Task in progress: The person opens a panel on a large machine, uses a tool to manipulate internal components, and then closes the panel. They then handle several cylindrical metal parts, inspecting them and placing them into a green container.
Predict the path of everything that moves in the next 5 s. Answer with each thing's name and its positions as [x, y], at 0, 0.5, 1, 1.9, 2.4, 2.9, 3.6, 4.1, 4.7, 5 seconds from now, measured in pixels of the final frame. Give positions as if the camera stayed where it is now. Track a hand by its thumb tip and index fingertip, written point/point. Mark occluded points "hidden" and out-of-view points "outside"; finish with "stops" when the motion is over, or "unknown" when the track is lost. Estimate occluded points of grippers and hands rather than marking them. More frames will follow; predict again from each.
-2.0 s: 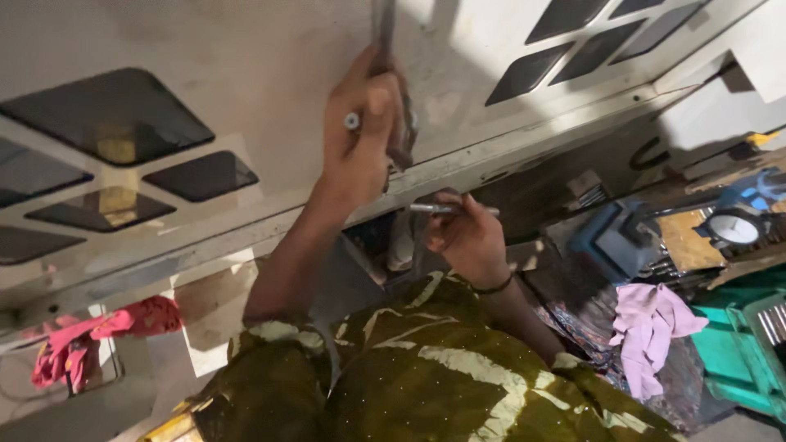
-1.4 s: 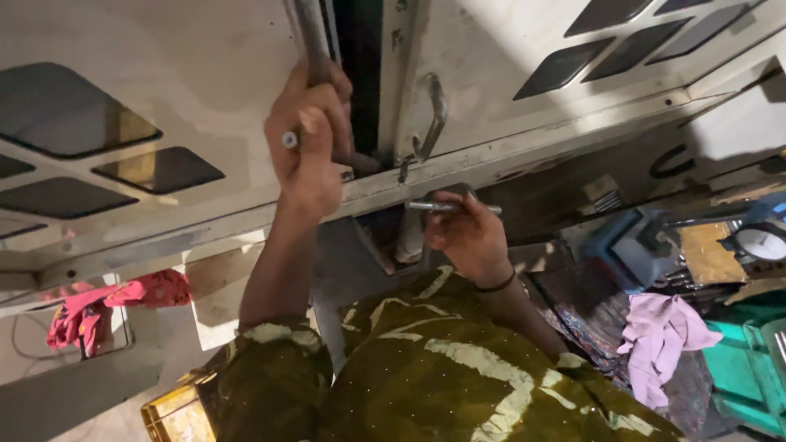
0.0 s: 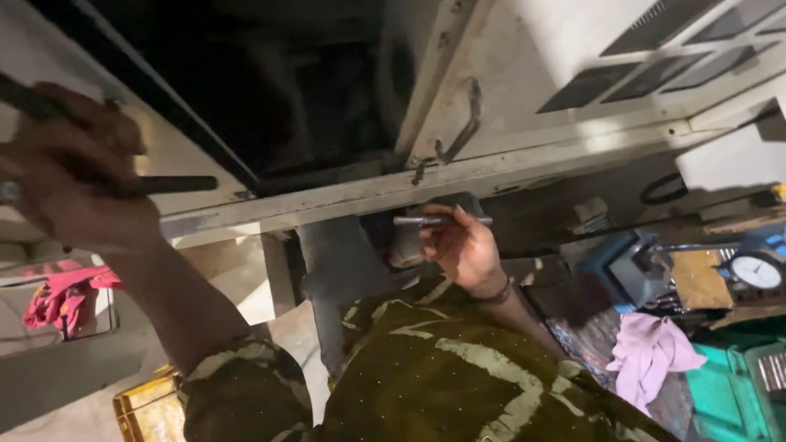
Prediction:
left sliding machine door with windows and long handle: [61, 135] outside outside outside outside outside outside outside outside outside
cylindrical metal rod: [10, 192] outside outside outside outside outside outside outside outside outside
cylindrical metal rod: [442, 221] [373, 198] [258, 94] [211, 34] [192, 9] outside outside outside outside outside
left hand: [19, 166]/[115, 173] outside outside outside outside outside outside outside outside outside
right hand: [463, 209]/[430, 211] [392, 184]/[362, 191] [285, 72]/[265, 80] outside outside outside [176, 5]/outside outside outside outside

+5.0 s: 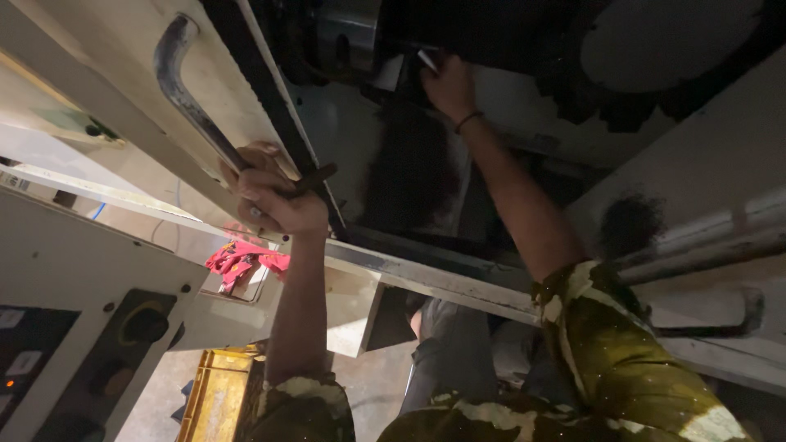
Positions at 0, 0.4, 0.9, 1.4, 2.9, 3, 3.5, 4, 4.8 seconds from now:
left sliding machine door with windows and long handle: [190, 104] [184, 117] [191, 140] [221, 140] [410, 190] [559, 218] stops
right sliding machine door with windows and short handle: [718, 307] [718, 307] [718, 307] [718, 307] outside outside outside outside outside
cylindrical metal rod: [255, 211] [254, 216] [244, 199] [262, 175] [545, 306] [546, 343] outside [753, 252] [671, 129]
cylindrical metal rod: [430, 61] [425, 65] [442, 71] [647, 200] outside outside outside outside outside
left hand: [240, 190]/[280, 190] [241, 197]/[279, 189] [239, 183]/[271, 180] [259, 149]/[294, 151] [581, 298]/[598, 287] [596, 333]/[614, 322] outside/[755, 325] [728, 238]/[736, 252] [683, 127]/[672, 132]
right hand: [427, 71]/[427, 65] [421, 72]/[426, 67] [428, 77]/[425, 68] [624, 199]/[603, 179] outside/[763, 315] outside outside outside outside

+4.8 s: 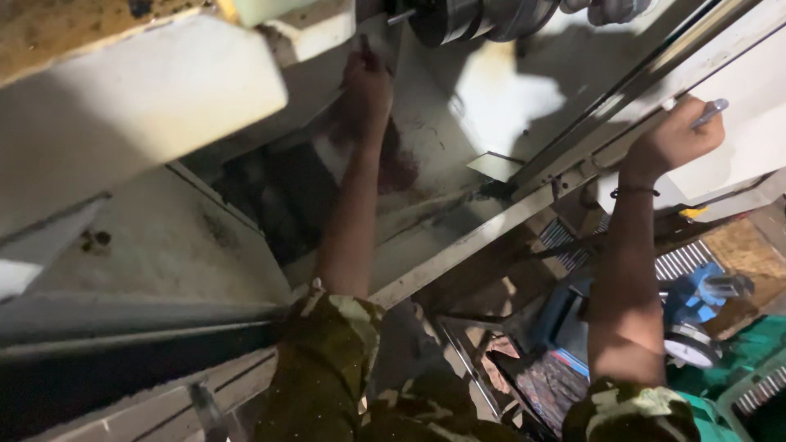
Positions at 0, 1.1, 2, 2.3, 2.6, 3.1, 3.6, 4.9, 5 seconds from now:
right sliding machine door with windows and short handle: [663, 86] [642, 95] [641, 119] [639, 125] [636, 122] [633, 116] [633, 104] [648, 95] [652, 86]
cylindrical metal rod: [366, 52] [358, 31] [397, 26] hidden hidden hidden hidden hidden hidden
cylindrical metal rod: [705, 117] [683, 116] [687, 135] [691, 134] [692, 135] [690, 131] [690, 123] [689, 114] [691, 110]
left hand: [372, 47]/[369, 54] [359, 12]/[371, 21] [404, 3]/[402, 7] [401, 21]/[399, 13] [408, 36]/[407, 17] [415, 24]/[414, 3] [408, 37]/[401, 5] [432, 21]/outside outside
right hand: [697, 104]/[684, 103] [677, 105]/[655, 114] [681, 125]/[661, 133] [685, 125]/[666, 128] [683, 125]/[670, 128] [682, 121]/[671, 124] [683, 113]/[669, 114] [691, 96]/[668, 116] [695, 90]/[671, 109]

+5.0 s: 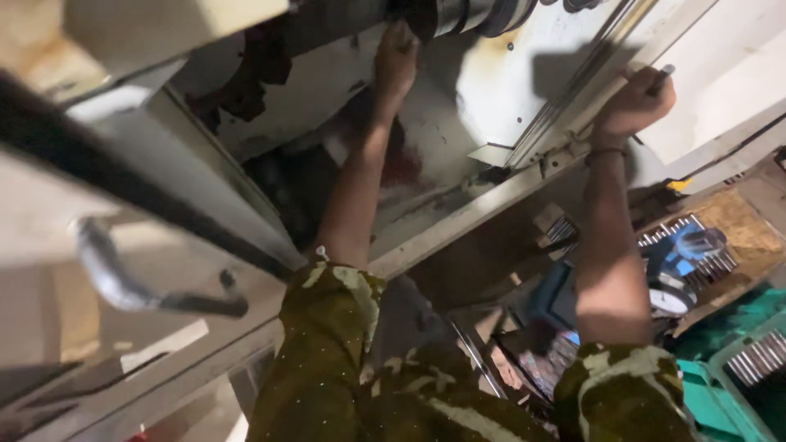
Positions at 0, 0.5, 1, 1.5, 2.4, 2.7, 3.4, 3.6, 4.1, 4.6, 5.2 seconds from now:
left sliding machine door with windows and long handle: [104, 282] [104, 282] outside outside [78, 238] stops
right sliding machine door with windows and short handle: [614, 68] [569, 89] [471, 129] [418, 153] [387, 148] stops
cylindrical metal rod: [660, 81] [566, 114] [412, 197] [335, 248] outside outside outside outside [191, 368] [393, 268] [438, 254]
cylindrical metal rod: hidden hidden hidden hidden outside outside outside outside [146, 389] [329, 270] [389, 240]
left hand: [420, 22]/outside [463, 80]/[464, 72] [211, 320]/[188, 294] [243, 273]/[233, 256] outside outside outside outside [132, 413]/[137, 378] [307, 284]/[310, 263] [371, 248]/[373, 206]
right hand: [659, 62]/[641, 84] [559, 98]/[546, 110] [390, 184]/[386, 199] [313, 234]/[317, 242] outside outside outside outside [176, 397]/[166, 394] [357, 292]/[344, 275] [411, 246]/[385, 249]

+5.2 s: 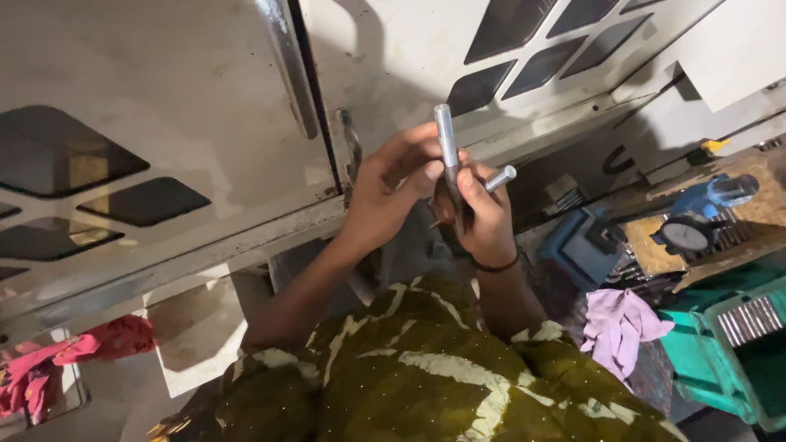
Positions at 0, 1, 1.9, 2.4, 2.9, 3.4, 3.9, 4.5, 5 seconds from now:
cylindrical metal rod: [494, 183] [505, 199] [520, 195] [511, 205] [495, 203] [496, 201] [569, 208] [531, 241] [569, 263]
cylindrical metal rod: [451, 166] [462, 162] [475, 164] [467, 161] [457, 156] [456, 154] [531, 155] [512, 220] [478, 275]
left hand: [436, 169]/[439, 130] [457, 178]/[461, 126] [450, 163]/[447, 134] [452, 175]/[454, 155] [441, 170]/[430, 165] [437, 171]/[425, 164] [476, 178]/[482, 166] [496, 221]/[512, 234] [480, 260]/[487, 267]
right hand: [470, 173]/[441, 179] [471, 181]/[443, 167] [491, 174]/[461, 183] [464, 183]/[463, 165] [452, 175]/[460, 153] [449, 172]/[465, 144] [517, 176]/[543, 158] [517, 239]/[527, 224] [566, 255]/[567, 260]

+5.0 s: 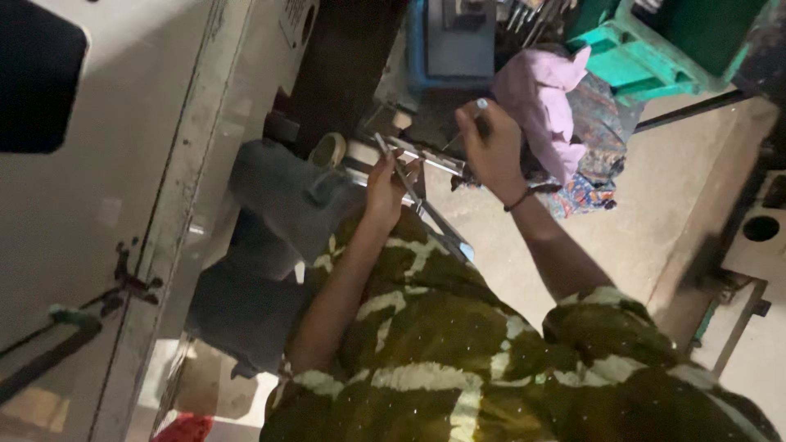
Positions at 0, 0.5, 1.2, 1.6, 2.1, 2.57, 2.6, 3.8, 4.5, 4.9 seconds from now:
cylindrical metal rod: [469, 123] [470, 89] [500, 39] [496, 37] [490, 32] [485, 29] [485, 28] [489, 26] [487, 27] [423, 128]
left hand: [389, 154]/[401, 153] [387, 160]/[397, 157] [391, 156]/[402, 153] [390, 156]/[404, 156] [389, 158]/[402, 156] [390, 159]/[404, 155] [390, 159]/[403, 155] [391, 158]/[403, 155] [391, 160]/[406, 157] [372, 151]/[401, 136]
right hand: [461, 117]/[466, 118] [474, 112]/[467, 92] [480, 58]/[491, 41] [482, 52]/[489, 34] [478, 44]/[482, 33] [479, 39]/[483, 26] [479, 39]/[483, 26] [481, 39]/[480, 29] [480, 39]/[477, 31] [430, 131]/[429, 108]

